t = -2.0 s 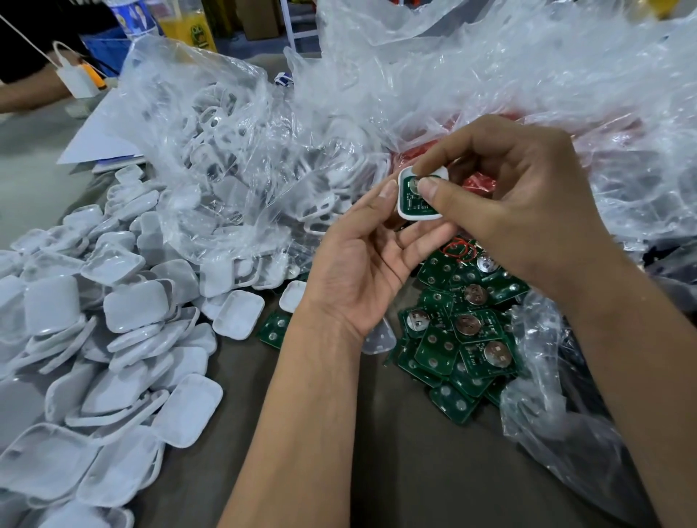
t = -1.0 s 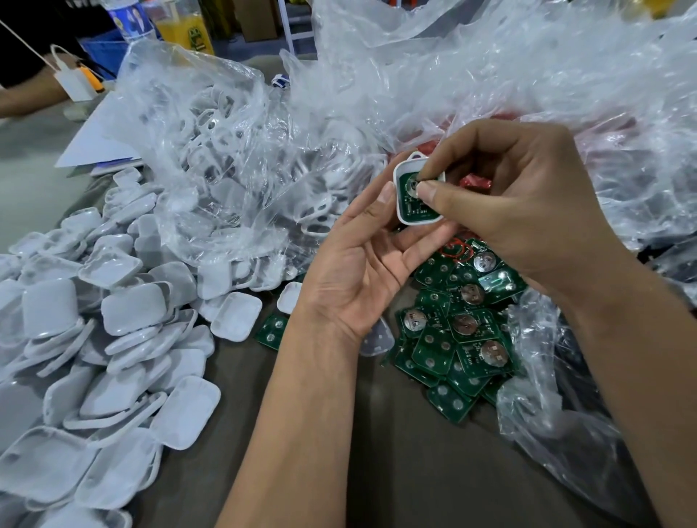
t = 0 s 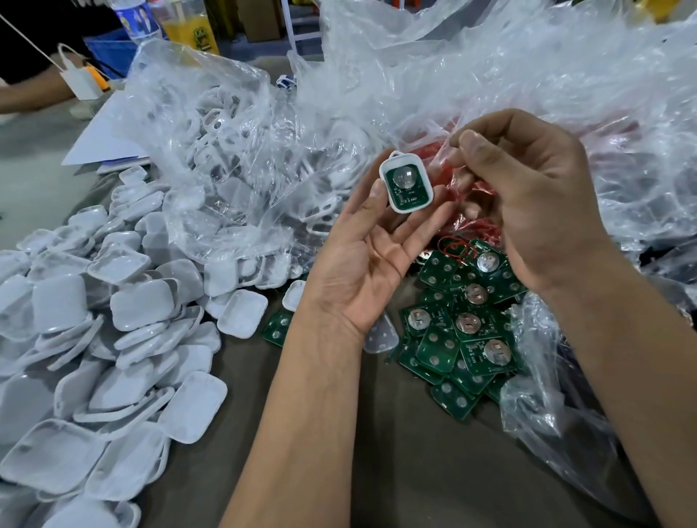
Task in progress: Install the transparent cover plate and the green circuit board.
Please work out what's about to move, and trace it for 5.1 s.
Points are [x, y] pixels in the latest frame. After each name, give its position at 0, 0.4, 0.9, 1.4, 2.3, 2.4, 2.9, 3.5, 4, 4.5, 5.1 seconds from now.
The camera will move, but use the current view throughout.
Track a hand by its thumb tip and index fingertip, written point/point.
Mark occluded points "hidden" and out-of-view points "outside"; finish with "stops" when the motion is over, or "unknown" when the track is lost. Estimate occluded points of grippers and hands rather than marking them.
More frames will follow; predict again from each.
white device front housing with loop: [406, 182] [394, 182] [389, 190] [410, 203] [414, 209] [414, 210] [414, 209] [416, 206] [404, 200] [406, 201] [409, 188]
green circuit board with coin battery: [407, 186] [394, 186] [388, 190] [408, 204] [412, 212] [412, 213] [412, 211] [415, 209] [404, 201] [406, 201] [410, 194]
left hand: [394, 192]/[400, 167] [386, 189]/[388, 169] [374, 188]/[392, 171] [395, 196]/[418, 178] [405, 202]/[427, 185] [405, 201]/[426, 188] [403, 202]/[425, 188] [402, 201]/[423, 184] [389, 198]/[413, 180] [391, 198]/[412, 181] [396, 188]/[410, 147]
right hand: [458, 143]/[458, 151] [447, 153]/[450, 160] [421, 181]/[415, 167] [408, 202]/[411, 182] [416, 206]/[417, 194] [416, 208]/[416, 195] [413, 207]/[415, 192] [413, 201]/[428, 187] [432, 154]/[413, 179] [421, 168]/[409, 190] [431, 169]/[426, 163]

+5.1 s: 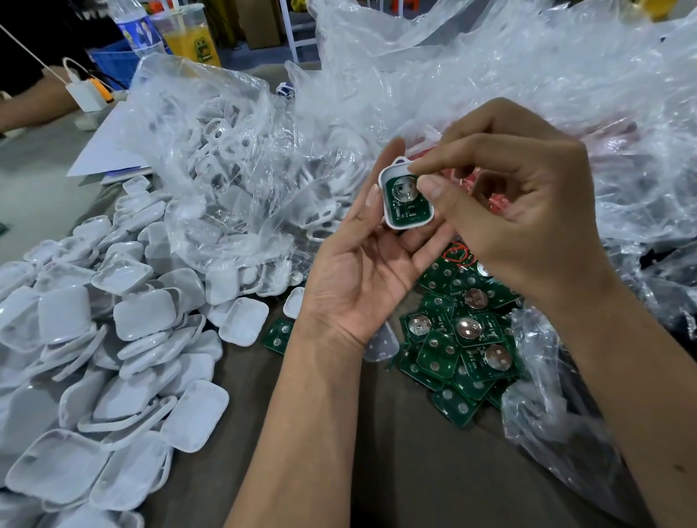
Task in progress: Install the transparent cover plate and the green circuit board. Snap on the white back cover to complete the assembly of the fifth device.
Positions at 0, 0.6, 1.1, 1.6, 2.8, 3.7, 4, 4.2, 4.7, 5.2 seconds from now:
white device front housing with loop: [406, 195] [407, 197] [408, 198] [409, 195] [391, 191] [171, 155] [147, 154] [159, 154] [340, 173] [358, 192]
green circuit board with coin battery: [407, 200] [408, 203] [409, 203] [409, 201] [398, 193] [169, 150] [141, 150] [155, 150] [340, 169] [363, 189]
white plastic back cover: [243, 321] [243, 321] [243, 321] [243, 321] [243, 321] [243, 321] [238, 325] [286, 319] [452, 200] [432, 182]
left hand: [393, 195]/[407, 154] [393, 198]/[410, 160] [395, 198]/[408, 161] [392, 198]/[408, 174] [383, 194]/[399, 181] [155, 170]/[198, 149] [135, 175]/[169, 152] [145, 170]/[180, 147] [327, 179]/[343, 162] [354, 195]/[351, 175]
right hand: [428, 176]/[423, 170] [412, 200]/[416, 181] [412, 198]/[418, 185] [409, 197]/[437, 157] [420, 173]/[401, 177] [258, 316]/[233, 300] [247, 310]/[243, 308] [258, 311]/[271, 292] [445, 168]/[436, 184] [429, 207]/[411, 162]

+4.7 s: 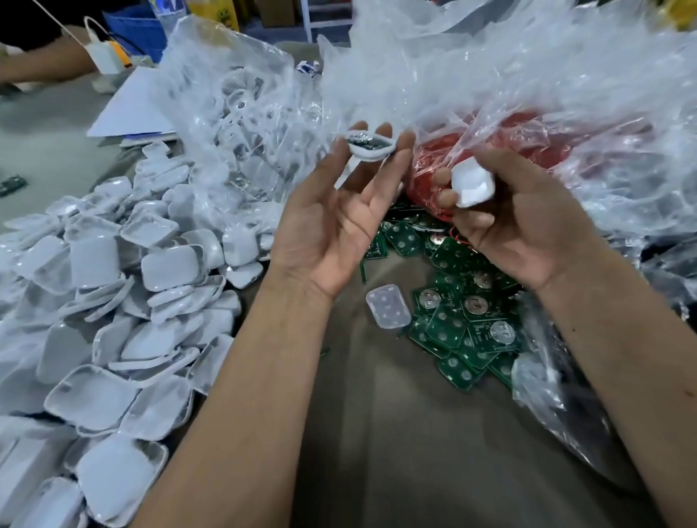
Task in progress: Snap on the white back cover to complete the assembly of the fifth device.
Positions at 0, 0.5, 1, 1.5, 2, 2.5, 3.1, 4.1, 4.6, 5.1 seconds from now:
white device front housing with loop: [370, 146] [383, 168] [386, 165] [404, 170] [404, 172] [417, 182] [426, 188] [421, 192] [427, 191] [435, 190]
green circuit board with coin battery: [370, 142] [388, 164] [390, 163] [409, 169] [407, 171] [413, 181] hidden hidden hidden hidden
white plastic back cover: [472, 182] [457, 161] [452, 171] [484, 159] [452, 155] [437, 166] [429, 178] [423, 188] [430, 188] [437, 185]
left hand: [359, 149]/[372, 137] [380, 168]/[376, 152] [385, 174]/[390, 149] [405, 203]/[401, 154] [412, 203]/[396, 155] [435, 211]/[412, 166] [437, 216]/[416, 177] [433, 218]/[417, 183] [436, 219]/[421, 182] [436, 210]/[423, 183]
right hand: [468, 150]/[458, 165] [453, 183]/[438, 140] [445, 203]/[434, 149] [455, 174]/[444, 158] [457, 160]/[451, 147] [450, 159]/[446, 146] [443, 168]/[438, 157] [426, 177]/[432, 172] [429, 182]/[437, 179] [428, 184]/[451, 175]

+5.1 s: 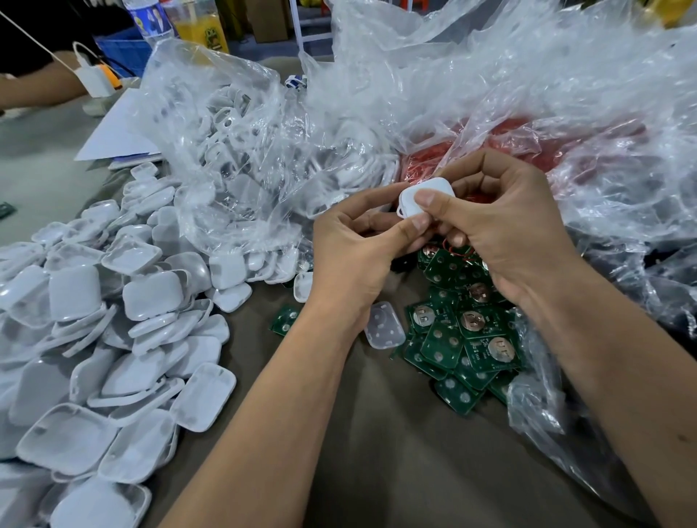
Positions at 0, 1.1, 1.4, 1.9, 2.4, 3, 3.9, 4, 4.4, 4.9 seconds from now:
white device front housing with loop: [424, 202] [420, 212] [420, 207] [417, 217] [404, 226] [402, 214] [405, 206] [399, 206] stops
white plastic back cover: [426, 198] [420, 209] [421, 204] [417, 215] [405, 222] hidden hidden hidden [403, 197] hidden
left hand: [426, 223]/[411, 196] [404, 213]/[404, 210] [404, 211]/[403, 209] [397, 205]/[400, 209] [385, 214]/[389, 220] [377, 208]/[391, 199] [386, 197]/[396, 207] [383, 199]/[396, 210] [381, 201]/[392, 199] [385, 196]/[387, 203]
right hand: [417, 197]/[439, 187] [416, 192]/[422, 188] [419, 194]/[428, 186] [414, 197]/[421, 192] [412, 214]/[409, 208] [417, 196]/[404, 212] [418, 190]/[403, 205] [420, 185]/[404, 201] [393, 219]/[398, 168] [421, 186]/[405, 180]

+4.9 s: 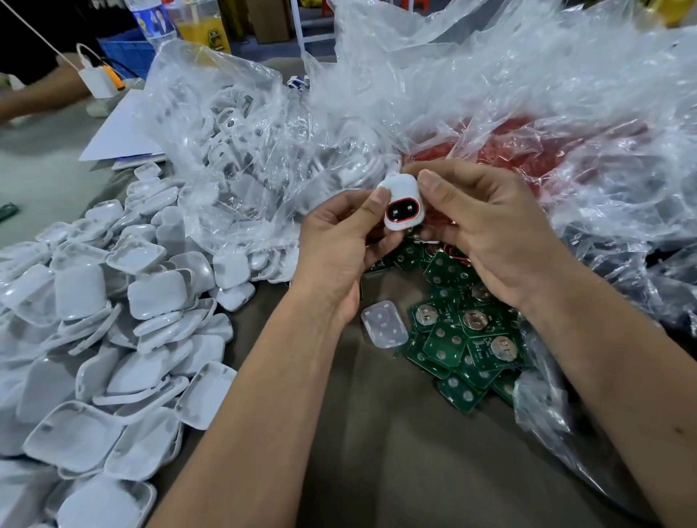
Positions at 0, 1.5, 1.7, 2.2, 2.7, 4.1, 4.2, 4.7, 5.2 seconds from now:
white device front housing with loop: [402, 201] [418, 188] [416, 186] [410, 191] [405, 204] [410, 191] [411, 189] [412, 196] [397, 209]
white plastic back cover: hidden hidden hidden hidden hidden [411, 188] [412, 186] [412, 192] [398, 205]
left hand: [388, 196]/[390, 202] [392, 193]/[408, 202] [389, 184]/[405, 197] [381, 189]/[399, 203] [380, 192]/[391, 211] [402, 199]/[391, 192] [402, 198]/[391, 193] [401, 205]/[396, 198] [388, 207]/[385, 197]
right hand: [424, 186]/[408, 180] [435, 181]/[425, 193] [432, 181]/[423, 194] [428, 185]/[421, 198] [417, 206]/[403, 170] [409, 194]/[405, 164] [410, 194]/[410, 165] [413, 193]/[422, 186] [408, 206]/[407, 175]

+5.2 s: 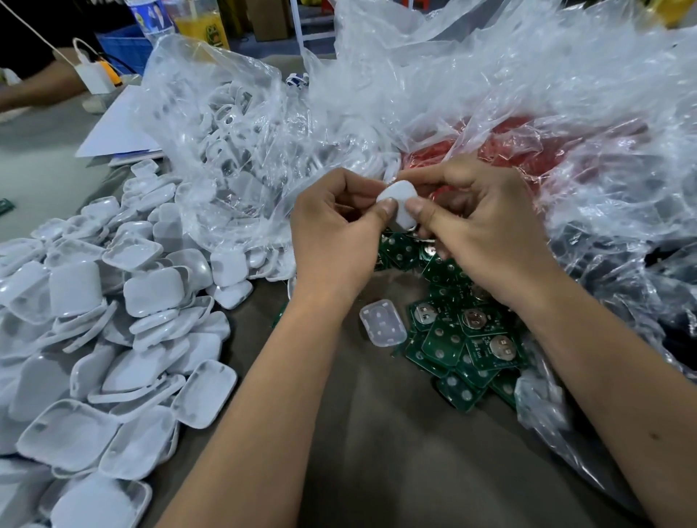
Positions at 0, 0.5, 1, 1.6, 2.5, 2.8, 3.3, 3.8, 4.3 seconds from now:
white device front housing with loop: [396, 207] [398, 180] [414, 190] [419, 193] [408, 218] [406, 216] [406, 212] [422, 207] [427, 211]
left hand: [387, 206]/[384, 195] [364, 178]/[377, 179] [384, 188]/[393, 194] [396, 193]/[407, 178] [390, 201]/[398, 205] [391, 197]/[395, 207] [390, 191]/[393, 201] [401, 195]/[406, 201] [412, 201]/[418, 207]
right hand: [407, 204]/[407, 173] [406, 191]/[398, 197] [433, 178]/[423, 180] [436, 175]/[437, 185] [425, 191]/[417, 208] [418, 189]/[413, 206] [421, 180]/[417, 204] [434, 168]/[427, 196] [448, 158]/[430, 206]

